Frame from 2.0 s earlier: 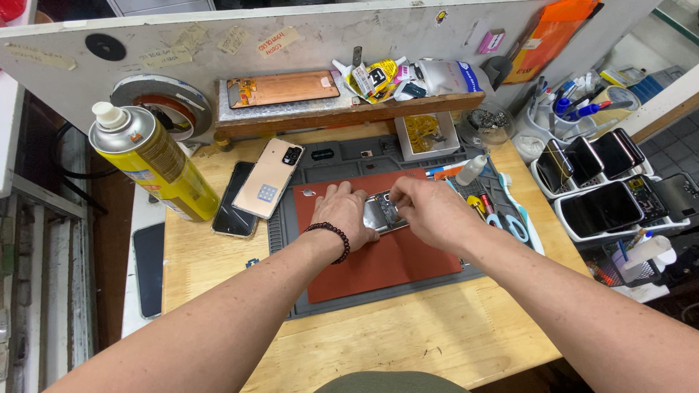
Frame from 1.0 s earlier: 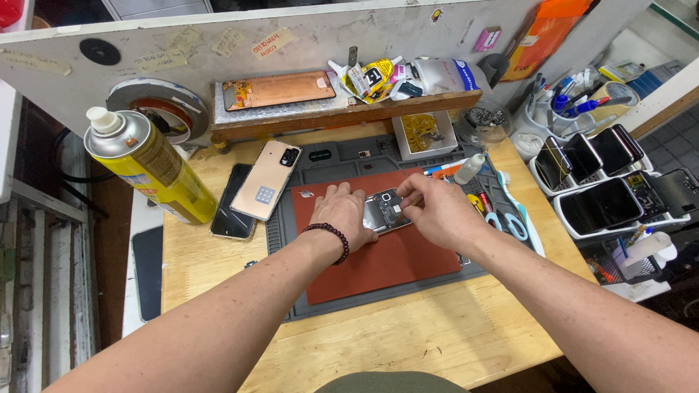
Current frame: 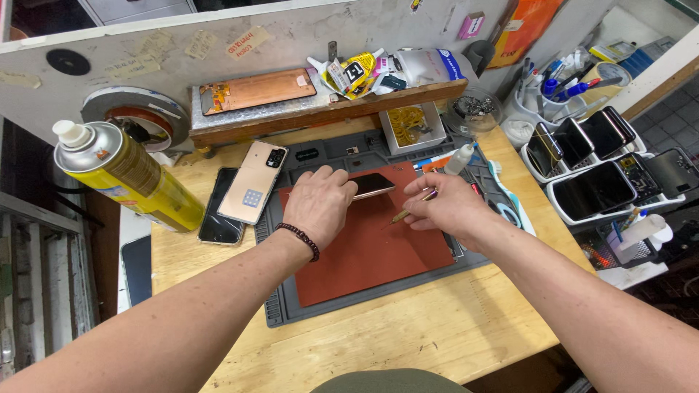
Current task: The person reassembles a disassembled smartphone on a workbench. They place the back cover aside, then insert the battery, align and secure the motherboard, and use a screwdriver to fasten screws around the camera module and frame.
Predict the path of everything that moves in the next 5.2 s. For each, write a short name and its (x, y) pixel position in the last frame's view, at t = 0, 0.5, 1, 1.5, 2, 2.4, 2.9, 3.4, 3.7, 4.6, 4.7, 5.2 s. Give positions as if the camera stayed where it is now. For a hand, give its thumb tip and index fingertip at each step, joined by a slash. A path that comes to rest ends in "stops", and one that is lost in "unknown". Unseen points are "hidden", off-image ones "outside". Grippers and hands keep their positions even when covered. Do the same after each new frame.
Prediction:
opened smartphone without back cover: (355, 188) (339, 158) (349, 208) (346, 211) (345, 211) (345, 211) (344, 211) (344, 212) (344, 212) (354, 221) stops
brass precision screwdriver: (415, 205) (417, 199) (404, 189) (402, 188) (401, 189) (399, 188) hidden hidden hidden (475, 192) hidden hidden
left hand: (339, 198)/(348, 198) (330, 176)/(328, 165) (348, 210)/(339, 209) (345, 212)/(336, 206) (346, 213)/(335, 189) (345, 213)/(336, 186) (346, 212)/(336, 186) (346, 212)/(337, 187) (347, 212)/(337, 186) (356, 224)/(340, 201) (357, 225)/(338, 203) (355, 233)/(330, 200)
right hand: (408, 208)/(408, 196) (411, 198)/(411, 186) (398, 186)/(399, 177) (395, 185)/(397, 176) (395, 184)/(397, 175) (394, 185)/(397, 176) (378, 181)/(379, 167) (376, 188)/(378, 172) (386, 187)/(371, 172) (468, 201)/(464, 183) (469, 219)/(456, 205) (463, 232)/(459, 215)

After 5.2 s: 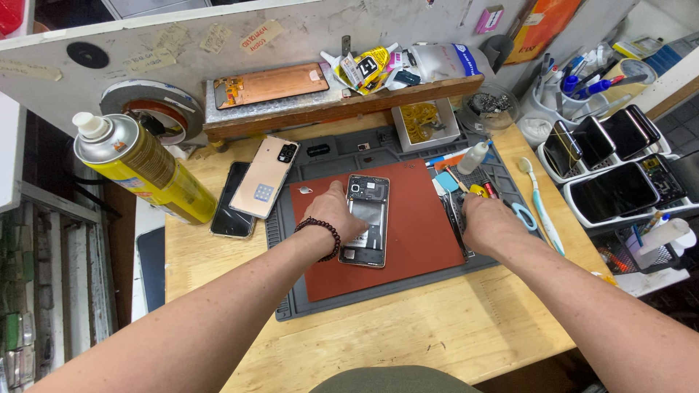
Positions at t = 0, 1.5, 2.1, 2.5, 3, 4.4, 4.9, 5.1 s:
brass precision screwdriver: hidden (432, 201) (438, 179) stops
flat metal pry tool: (450, 206) (393, 176) (382, 167) (379, 168) (373, 171) stops
left hand: (365, 229)/(341, 196) (392, 166)/(391, 171) (384, 163)/(381, 166) (380, 166)/(378, 167) (373, 168)/(371, 170) stops
right hand: (475, 231)/(472, 214) (400, 177)/(404, 183) (442, 157)/(440, 166) (440, 158)/(439, 163) stops

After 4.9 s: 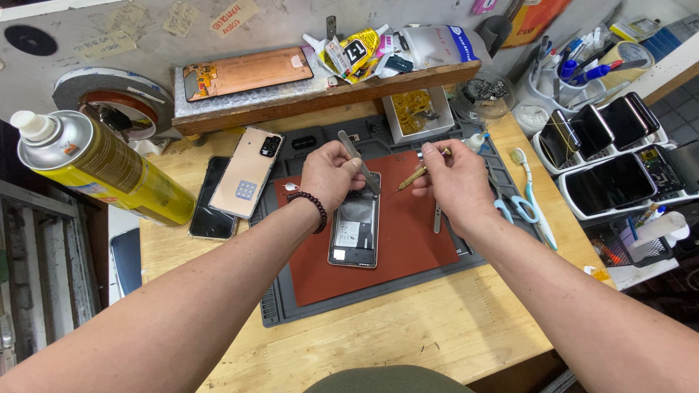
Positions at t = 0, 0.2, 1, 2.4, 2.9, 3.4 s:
brass precision screwdriver: (424, 169) (425, 168) (427, 217) (414, 171) hidden hidden
flat metal pry tool: (358, 162) (358, 162) (388, 205) hidden hidden hidden
left hand: (359, 161)/(359, 163) (358, 161)/(358, 164) (390, 197)/(387, 200) (349, 177)/(350, 159) (360, 194)/(362, 185) (362, 197)/(363, 185)
right hand: (425, 147)/(423, 153) (429, 145)/(427, 151) (429, 178)/(421, 177) (380, 176)/(383, 151) (384, 190)/(383, 185) (384, 190)/(386, 184)

